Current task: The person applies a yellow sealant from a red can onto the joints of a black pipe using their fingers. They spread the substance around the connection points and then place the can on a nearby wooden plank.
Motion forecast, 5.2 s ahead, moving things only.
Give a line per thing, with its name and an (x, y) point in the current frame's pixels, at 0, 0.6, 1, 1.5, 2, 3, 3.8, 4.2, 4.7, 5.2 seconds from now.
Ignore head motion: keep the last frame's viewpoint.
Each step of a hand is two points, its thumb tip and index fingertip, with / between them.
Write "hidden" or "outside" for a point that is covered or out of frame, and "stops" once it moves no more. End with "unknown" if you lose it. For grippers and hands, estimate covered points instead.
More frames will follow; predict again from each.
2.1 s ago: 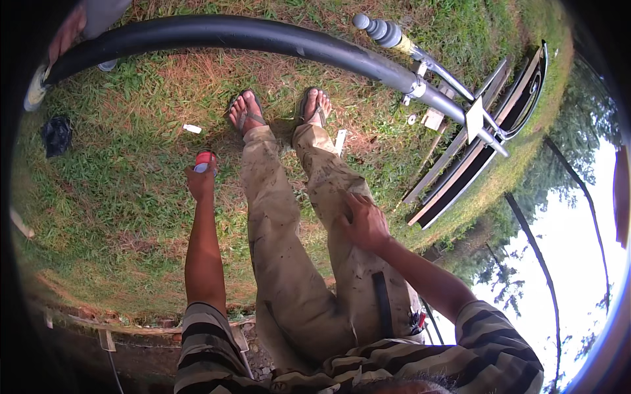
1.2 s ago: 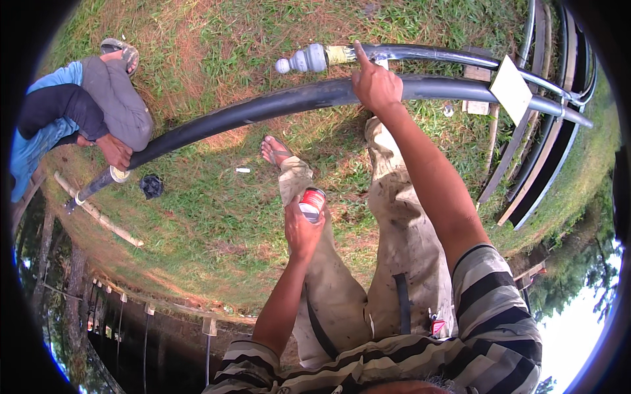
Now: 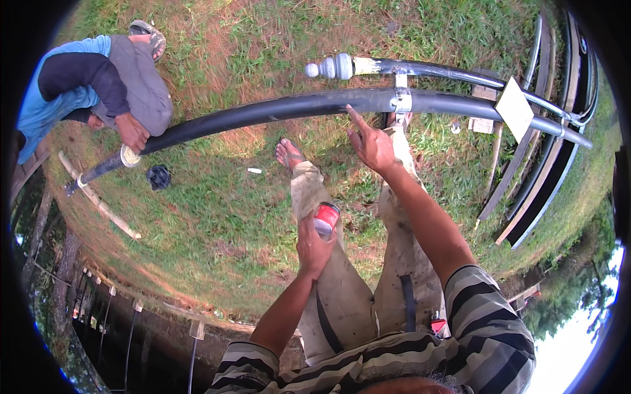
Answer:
red sealant can: (325, 219) (332, 218) (333, 219) (332, 219) (332, 219) (336, 220) (337, 220) (338, 220) (337, 221) (305, 208)
left hand: (334, 229)/(312, 211) (340, 230)/(321, 211) (340, 230)/(322, 211) (339, 230)/(320, 212) (339, 230)/(321, 212) (343, 231)/(325, 212) (344, 231)/(326, 213) (344, 231)/(326, 213) (343, 232)/(326, 214) (314, 222)/(294, 200)
right hand: (350, 133)/(352, 106) (363, 73)/(379, 51) (349, 72)/(369, 53) (355, 75)/(369, 54) unknown

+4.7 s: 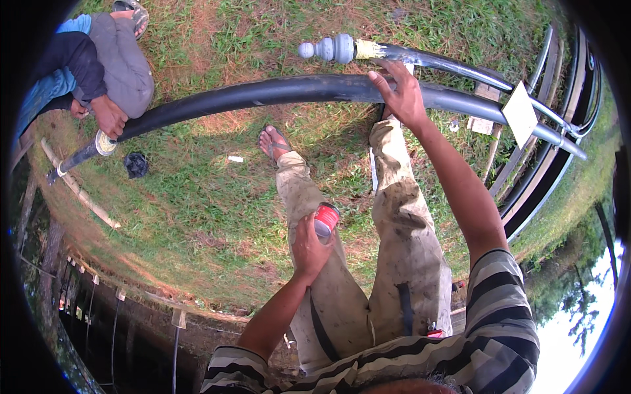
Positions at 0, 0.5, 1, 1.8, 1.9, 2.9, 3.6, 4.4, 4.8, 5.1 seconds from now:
red sealant can: (325, 220) (291, 206) (242, 123) outside outside outside outside stops
left hand: (331, 232)/(314, 212) (301, 222)/(279, 197) (249, 145)/(223, 105) (400, 3)/outside (397, 2)/outside (387, 2)/outside (384, 7)/outside (383, 12)/outside stops
right hand: (373, 75)/(377, 55) (375, 72)/(363, 71) (368, 70)/(350, 71) (370, 72)/(333, 62) (373, 73)/(335, 63) (370, 58)/(349, 64) (357, 50)/(350, 68) (350, 53)/(347, 68) (342, 46)/(355, 64) (328, 44)/(354, 58)

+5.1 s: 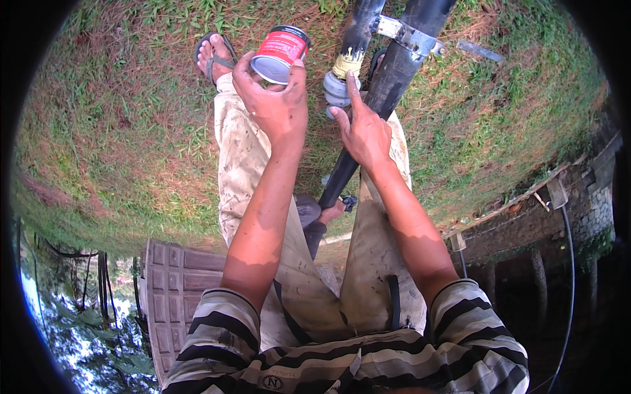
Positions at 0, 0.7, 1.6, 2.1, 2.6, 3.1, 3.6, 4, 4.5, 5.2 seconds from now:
red sealant can: (280, 54) (275, 54) (275, 55) (279, 55) (280, 55) (277, 54) (279, 54) (281, 55) (278, 54) (215, 66)
left hand: (300, 61)/(252, 53) (295, 61)/(248, 54) (296, 63)/(247, 55) (300, 64)/(252, 54) (300, 62)/(252, 53) (298, 61)/(251, 53) (300, 62)/(252, 53) (301, 62)/(254, 53) (298, 62)/(252, 54) (228, 53)/(192, 59)
right hand: (334, 110)/(353, 75) (341, 104)/(342, 67) (335, 94)/(369, 74) (329, 109)/(355, 72) (319, 109)/(339, 68) (360, 84)/(365, 71) (357, 81)/(360, 69) (331, 95)/(358, 73) (337, 92)/(361, 70) (351, 45)/(325, 30)

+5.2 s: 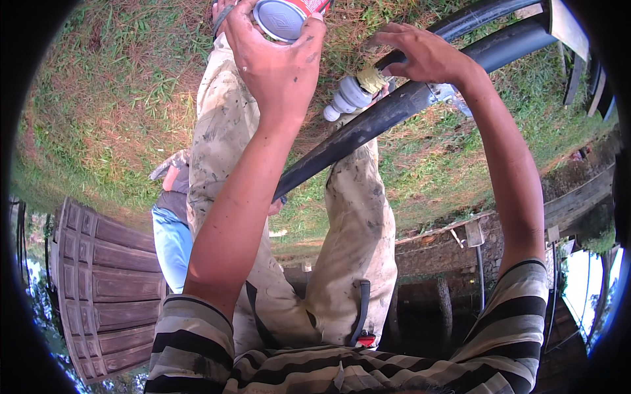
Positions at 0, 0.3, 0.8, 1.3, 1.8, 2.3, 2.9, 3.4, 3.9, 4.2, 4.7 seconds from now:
red sealant can: (289, 14) (260, 18) (242, 29) (252, 31) (263, 33) (262, 37) (267, 27) (293, 20) (292, 21) (289, 22) (281, 23)
left hand: (317, 11)/outside (278, 12)/outside (255, 17)/(213, 8) (268, 11)/(227, 2) (277, 13)/(238, 1) (269, 16)/(234, 4) (291, 19)/(244, 8) (315, 25)/(266, 13) (314, 25)/(264, 14) (314, 25)/(261, 14) (308, 21)/(257, 13)
right hand: (391, 66)/(373, 40) (407, 85)/(374, 61) (411, 83)/(375, 66) (403, 78)/(374, 75) (404, 64)/(371, 80) (408, 70)/(375, 85) (398, 127)/(398, 107) (387, 101)/(385, 95) (385, 105)/(384, 101) (383, 103)/(383, 99) (379, 102)/(380, 96)

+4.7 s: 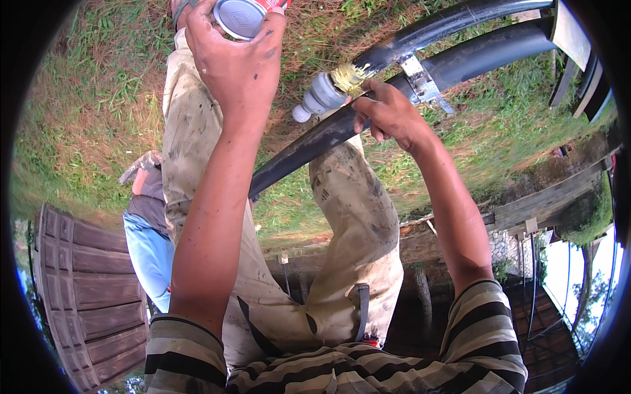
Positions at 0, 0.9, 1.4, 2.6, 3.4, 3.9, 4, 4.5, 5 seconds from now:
red sealant can: (246, 14) (217, 12) (207, 12) (209, 14) outside (101, 225) (94, 241) hidden hidden
left hand: (278, 11)/(220, 3) outside outside outside outside/(110, 12) (109, 225)/(90, 225) (99, 238)/(82, 242) unknown
right hand: (356, 102)/(357, 95) (352, 84)/(351, 95) (355, 59)/(339, 22) (385, 89)/(359, 62) (432, 204)/(421, 159) (426, 267)/(441, 236) (421, 259)/(437, 228) (464, 126)/(487, 104) unknown

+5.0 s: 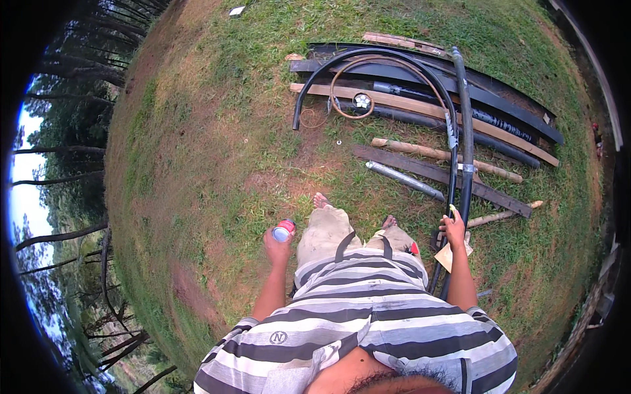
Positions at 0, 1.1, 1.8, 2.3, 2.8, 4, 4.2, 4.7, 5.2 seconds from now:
red sealant can: (283, 231) (267, 75) (299, 64) stops
left hand: (295, 233)/(274, 229) (270, 81)/(265, 71) (309, 47)/(306, 35) (302, 63)/(315, 57) (243, 62)/(252, 65) outside outside outside outside
right hand: (444, 218)/(452, 208) (310, 137)/(322, 140) (265, 139)/(268, 151) (255, 121)/(255, 133) (244, 115)/(249, 122) (332, 19)/(339, 27) (365, 6)/(373, 15) outside/(352, 6) (391, 13)/(386, 21)

